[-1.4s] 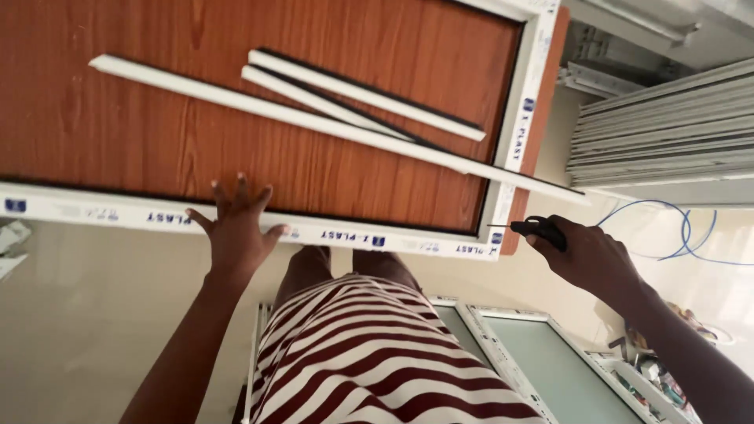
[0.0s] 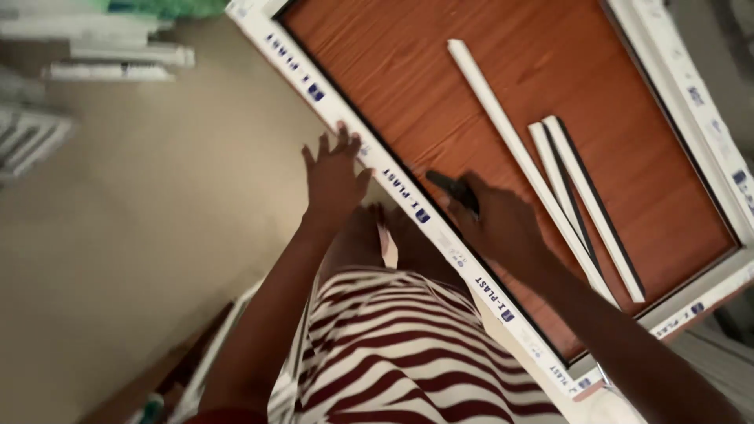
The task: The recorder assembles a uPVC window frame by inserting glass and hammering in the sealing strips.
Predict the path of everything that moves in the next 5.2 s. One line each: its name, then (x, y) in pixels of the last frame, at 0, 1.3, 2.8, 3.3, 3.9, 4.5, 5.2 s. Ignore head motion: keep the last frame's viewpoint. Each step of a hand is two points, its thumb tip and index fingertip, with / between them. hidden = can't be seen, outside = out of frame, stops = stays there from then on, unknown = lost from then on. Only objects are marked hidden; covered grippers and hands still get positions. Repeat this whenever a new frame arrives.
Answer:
black air blow gun with blue hose: (457, 191) outside outside outside (583, 61) outside (534, 87)
left hand: (369, 172)/(352, 132) (294, 54)/outside outside outside outside outside (462, 107)/(486, 79)
right hand: (449, 201)/(460, 191) outside outside/(753, 391) (753, 282)/(738, 294) (566, 56)/(572, 57) outside (517, 79)/(528, 82)

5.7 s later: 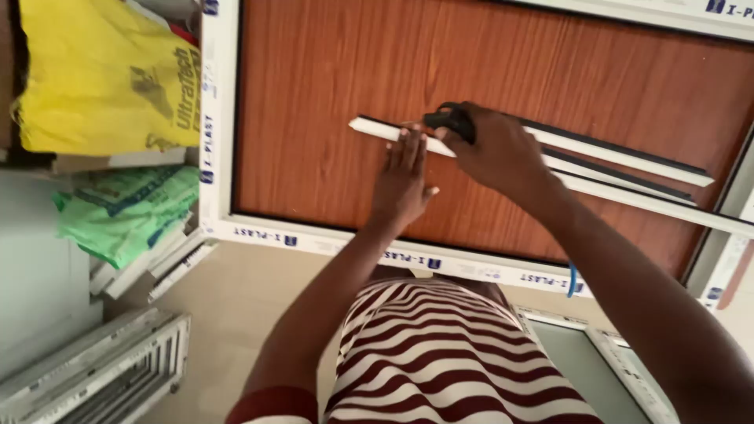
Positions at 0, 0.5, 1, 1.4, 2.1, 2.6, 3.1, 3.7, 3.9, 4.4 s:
black air blow gun with blue hose: (452, 121) (592, 158) (673, 188) outside outside outside outside outside outside (737, 170)
long white sealing strip: (577, 184) (595, 178) (627, 193) (637, 192) (614, 193) (611, 199) (593, 173) stops
short white sealing strip: (595, 177) (595, 177) (595, 177) (595, 177) (595, 177) (595, 177) (651, 77) (621, 112) stops
left hand: (437, 188)/(421, 135) (446, 194)/(428, 134) (536, 184)/(540, 169) (535, 179)/(534, 179) (546, 181)/(548, 179) (553, 188)/(551, 172) (653, 93)/(670, 70) (610, 112)/(615, 107) (603, 112)/(610, 110) (607, 90)/(603, 99)
right hand: (439, 133)/(451, 116) (581, 169)/(585, 160) (658, 195)/(661, 182) (748, 218)/(744, 216) outside outside outside outside outside (731, 176)/(734, 163)

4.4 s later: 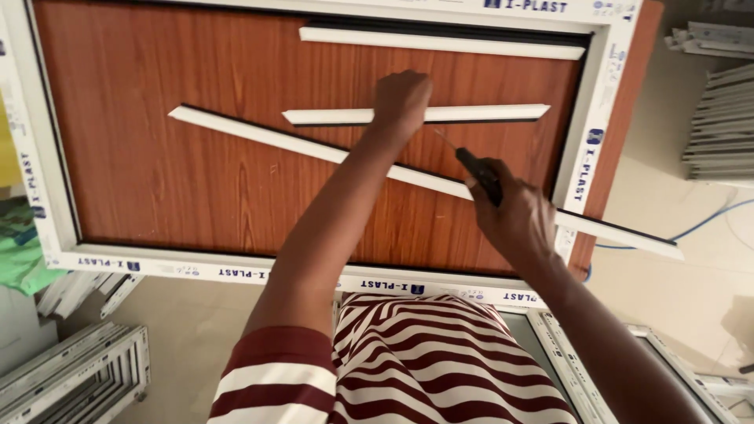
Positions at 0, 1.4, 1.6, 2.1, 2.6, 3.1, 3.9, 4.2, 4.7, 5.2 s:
black air blow gun with blue hose: (481, 174) (420, 197) (477, 207) (507, 174) (500, 149) (411, 173) (599, 142) (674, 205) outside outside
short white sealing strip: (418, 114) (422, 113) (396, 179) stops
short white sealing strip: (442, 42) (442, 42) (437, 42) (441, 81) (430, 83) (433, 86) (430, 87) (432, 87) (435, 83) (454, 77)
left hand: (417, 92)/(414, 101) (427, 90)/(427, 99) (416, 67)/(421, 55) (404, 89)/(405, 85) (402, 88)/(401, 87) (405, 85)/(400, 90) (394, 88)/(401, 89) (422, 118)/(416, 73) (434, 138)/(436, 58) (441, 129)/(442, 52)
right hand: (472, 182)/(482, 167) (420, 212)/(429, 181) (469, 218)/(484, 194) (494, 183)/(516, 158) (488, 157)/(503, 140) (405, 180)/(415, 159) (583, 149)/(601, 132) (670, 212)/(684, 197) outside outside

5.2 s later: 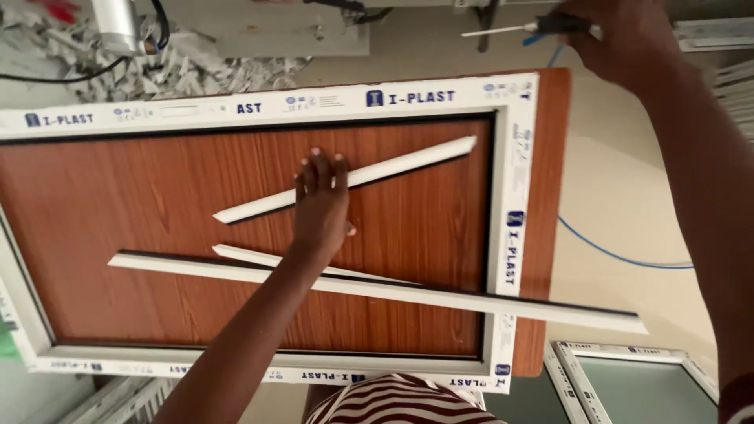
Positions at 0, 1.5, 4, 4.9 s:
short white sealing strip: (351, 179) (329, 255) hidden hidden
left hand: (352, 225)/(336, 156) (332, 321)/(336, 328) (44, 272)/(71, 248) outside
right hand: (571, 38)/(570, 18) (360, 278)/(354, 256) (178, 4)/outside outside/(380, 413)

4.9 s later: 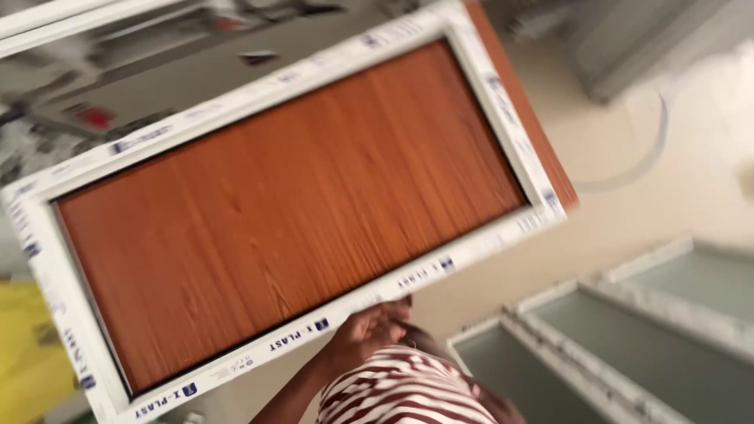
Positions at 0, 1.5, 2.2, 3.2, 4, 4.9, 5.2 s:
left hand: (393, 337)/(401, 320) outside outside outside outside outside outside
right hand: (479, 381)/(480, 369) outside outside outside outside outside outside

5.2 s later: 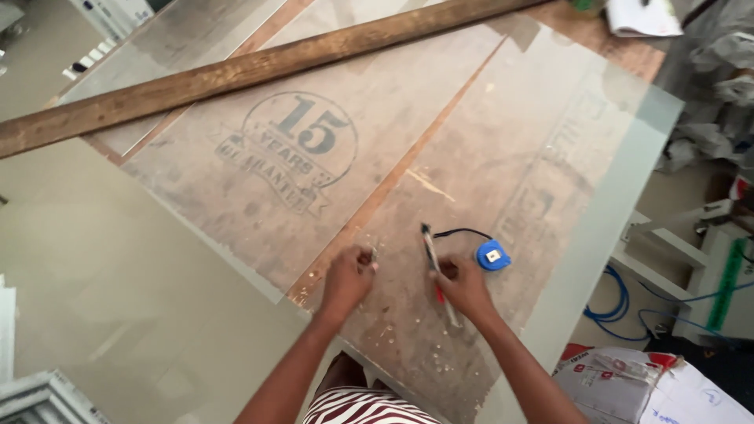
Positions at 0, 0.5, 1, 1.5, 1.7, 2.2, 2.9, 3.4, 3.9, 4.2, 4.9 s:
metal glass cutter: (371, 256) (294, 204) (291, 203) (286, 206) (264, 202) stops
red-capped marker and white pen bunch: (437, 273) (315, 216) (302, 214) (296, 202) (280, 205) stops
blue tape measure: (492, 256) (492, 256) (485, 262) (327, 214) (297, 204) stops
frosted glass pane: (501, 224) (501, 224) (501, 224) (501, 224) (501, 224) (501, 224) (513, 268) (522, 302) (517, 312) (463, 286) (403, 191)
left hand: (374, 266)/(368, 258) (295, 203)/(285, 198) (302, 206)/(279, 176) (292, 204)/(275, 178) (300, 220)/(289, 200) (397, 347)/(401, 298) outside/(401, 362) outside/(376, 416) outside outside (256, 411)/(245, 408)
right hand: (433, 273)/(438, 264) (319, 219)/(329, 201) (463, 259)/(481, 238) (321, 225)/(332, 192) (370, 243)/(382, 219) (548, 377)/(572, 388) (543, 415)/(537, 422) outside outside outside (427, 257)/(392, 281)

